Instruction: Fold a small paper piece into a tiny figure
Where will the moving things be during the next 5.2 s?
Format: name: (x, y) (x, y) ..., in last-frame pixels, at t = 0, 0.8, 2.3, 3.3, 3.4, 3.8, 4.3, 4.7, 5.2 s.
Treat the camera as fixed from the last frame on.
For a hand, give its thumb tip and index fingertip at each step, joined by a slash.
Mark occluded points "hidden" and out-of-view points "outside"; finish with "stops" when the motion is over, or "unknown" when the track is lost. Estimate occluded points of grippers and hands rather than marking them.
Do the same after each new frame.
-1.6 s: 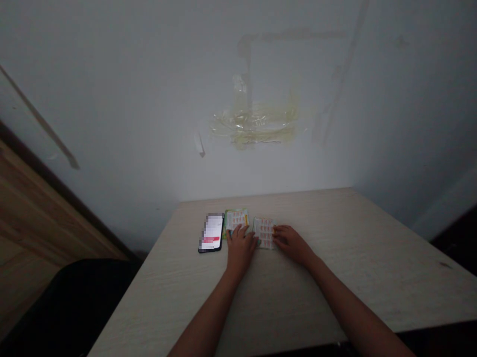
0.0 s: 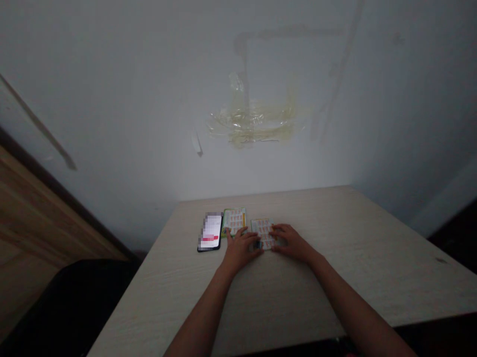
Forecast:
left hand: (262, 251)/(261, 239) (261, 241)/(261, 235) (265, 239)/(267, 236) (260, 241)/(261, 235) stops
right hand: (273, 249)/(269, 233) (275, 239)/(273, 239) stops

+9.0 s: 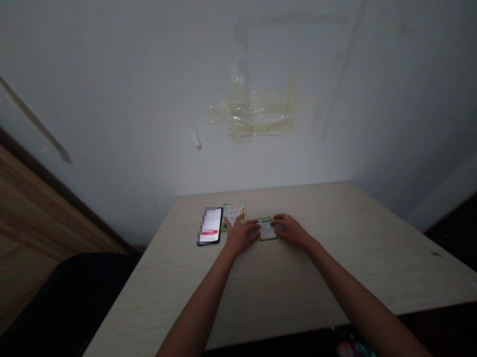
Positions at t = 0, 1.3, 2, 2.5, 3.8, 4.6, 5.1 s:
right hand: (276, 231)/(271, 224) (277, 230)/(272, 227) (275, 225)/(271, 220) (275, 225)/(270, 217) (272, 222)/(269, 220) (276, 229)/(269, 219) (278, 236)/(271, 222)

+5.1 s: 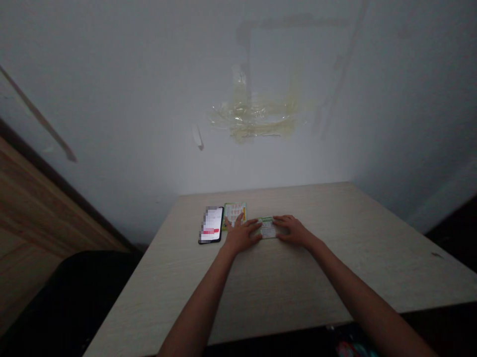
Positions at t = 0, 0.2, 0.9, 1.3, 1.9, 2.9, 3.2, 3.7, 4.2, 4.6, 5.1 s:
right hand: (278, 236)/(271, 222) (279, 237)/(272, 222) (278, 231)/(276, 231) (277, 226)/(274, 225) (274, 219)/(272, 218) (274, 221)/(273, 219) (274, 224)/(272, 220) (277, 231)/(273, 223) (279, 237)/(274, 224) (278, 235)/(275, 227) (277, 232)/(275, 231)

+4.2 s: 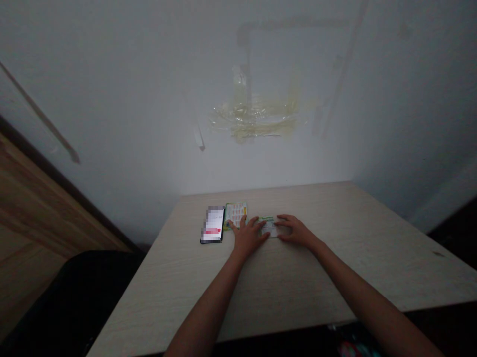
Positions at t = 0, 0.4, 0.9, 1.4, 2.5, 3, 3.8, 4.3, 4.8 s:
right hand: (280, 236)/(275, 224) (280, 235)/(276, 226) (279, 232)/(276, 231) (277, 225)/(274, 224) (274, 219)/(272, 216) (274, 222)/(273, 219) (278, 234)/(274, 224) (279, 236)/(275, 226) (279, 231)/(277, 231)

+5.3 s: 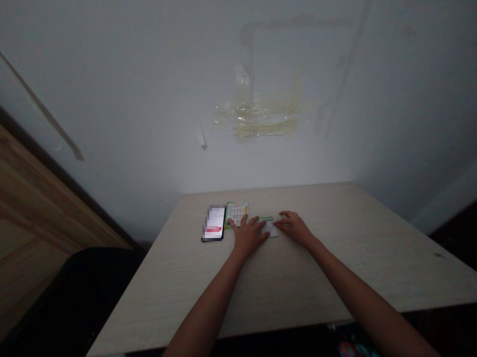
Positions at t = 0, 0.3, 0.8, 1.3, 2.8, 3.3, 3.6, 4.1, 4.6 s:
right hand: (278, 225)/(275, 224) (276, 221)/(274, 219) (275, 218)/(273, 215) (275, 220)/(273, 216) (279, 235)/(275, 222) (280, 235)/(276, 224) (280, 232)/(278, 231) (278, 227)/(276, 225) (277, 221)/(274, 218)

